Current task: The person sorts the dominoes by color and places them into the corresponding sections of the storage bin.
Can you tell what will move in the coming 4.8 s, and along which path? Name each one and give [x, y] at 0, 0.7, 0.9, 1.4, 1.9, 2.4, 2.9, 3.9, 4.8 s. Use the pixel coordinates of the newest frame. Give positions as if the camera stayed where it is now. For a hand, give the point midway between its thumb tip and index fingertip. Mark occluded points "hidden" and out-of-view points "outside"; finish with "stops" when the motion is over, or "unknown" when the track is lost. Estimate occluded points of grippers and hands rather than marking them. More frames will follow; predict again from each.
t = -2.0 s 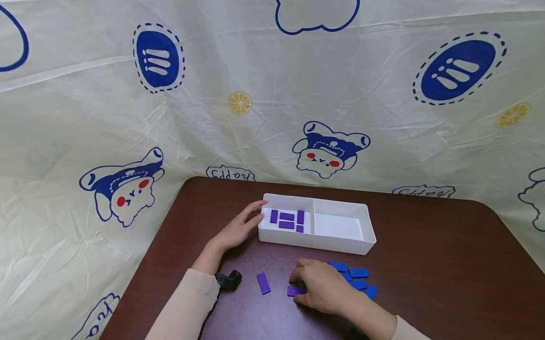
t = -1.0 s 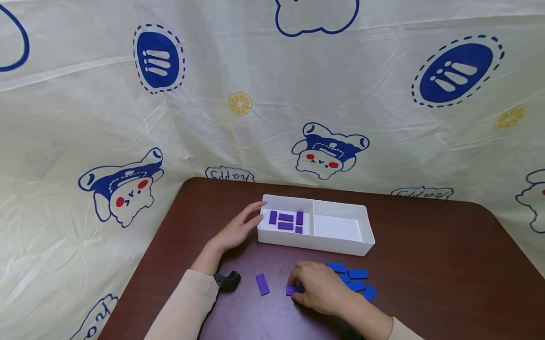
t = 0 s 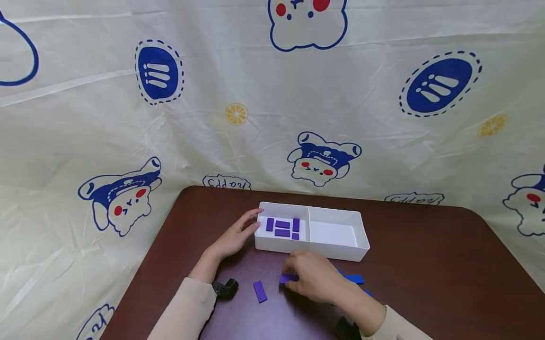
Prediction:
purple domino: [287, 280] [281, 238] [276, 229] [269, 226] [266, 229] [263, 232] stops
right hand: [294, 279] [288, 238] [284, 231] [277, 226] [275, 230] [272, 232] [275, 233] [274, 232] [279, 225]

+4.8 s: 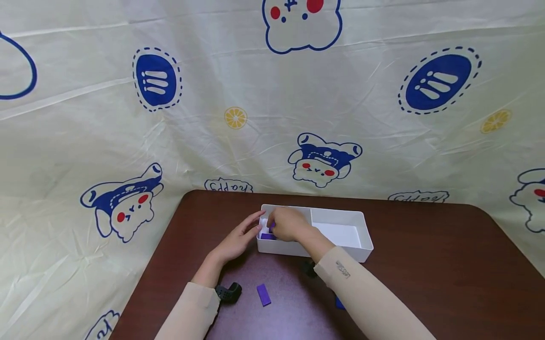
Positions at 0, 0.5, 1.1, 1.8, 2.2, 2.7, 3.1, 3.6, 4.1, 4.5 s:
purple domino: [264, 295] [264, 295] [264, 295] [264, 295] [264, 295] [263, 294] [263, 293] [263, 289] [266, 267] [267, 246]
right hand: [281, 227] [280, 230] [279, 243] [271, 278] [269, 292] [270, 295] [270, 295] [272, 289] [273, 268] [276, 249]

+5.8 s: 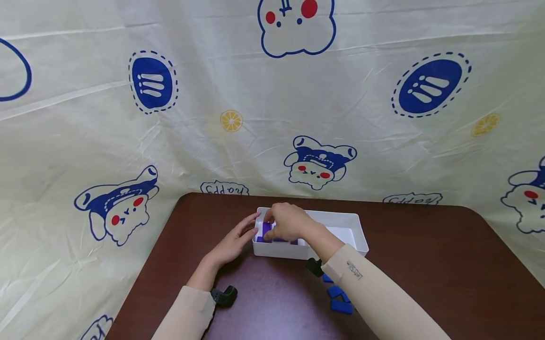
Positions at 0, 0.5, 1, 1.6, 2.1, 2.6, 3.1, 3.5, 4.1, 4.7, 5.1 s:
right hand: [273, 229] [273, 227] [271, 226] [269, 224] [269, 225] [269, 225] [274, 220] [277, 219] [284, 224] [295, 233] [302, 238]

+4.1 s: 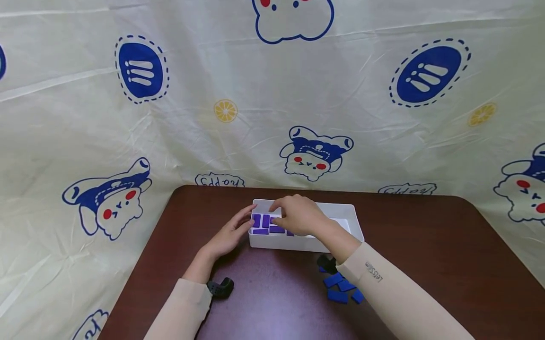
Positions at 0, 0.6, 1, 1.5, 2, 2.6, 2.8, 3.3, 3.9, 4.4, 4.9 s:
blue domino: [322, 269] [322, 269] [322, 269] [322, 269] [322, 269] [322, 269] [326, 264] [326, 264] [324, 262] [324, 261] [325, 258]
right hand: [281, 216] [291, 225] [298, 230] [312, 239] [323, 252] [331, 262] [332, 264] [331, 266] [329, 263] [329, 261] [330, 258]

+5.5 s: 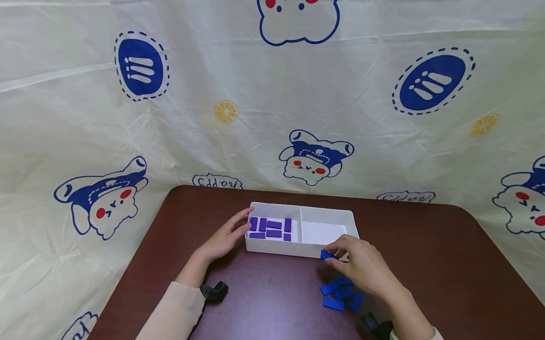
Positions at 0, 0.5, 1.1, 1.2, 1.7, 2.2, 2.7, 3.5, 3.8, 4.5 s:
blue domino: [328, 255] [329, 240] [327, 224] [326, 223] [321, 220] [315, 221] [308, 224] stops
right hand: [333, 255] [335, 241] [334, 226] [333, 225] [329, 221] [322, 222] [317, 224] [315, 224] [316, 224] [315, 229]

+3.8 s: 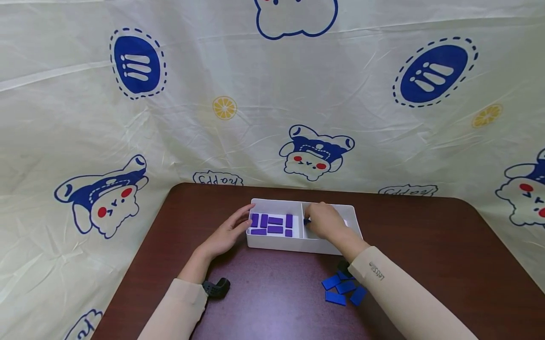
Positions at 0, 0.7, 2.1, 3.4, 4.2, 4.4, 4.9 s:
right hand: [318, 220] [316, 225] [316, 219] [331, 235] [334, 259] [333, 267] [334, 276]

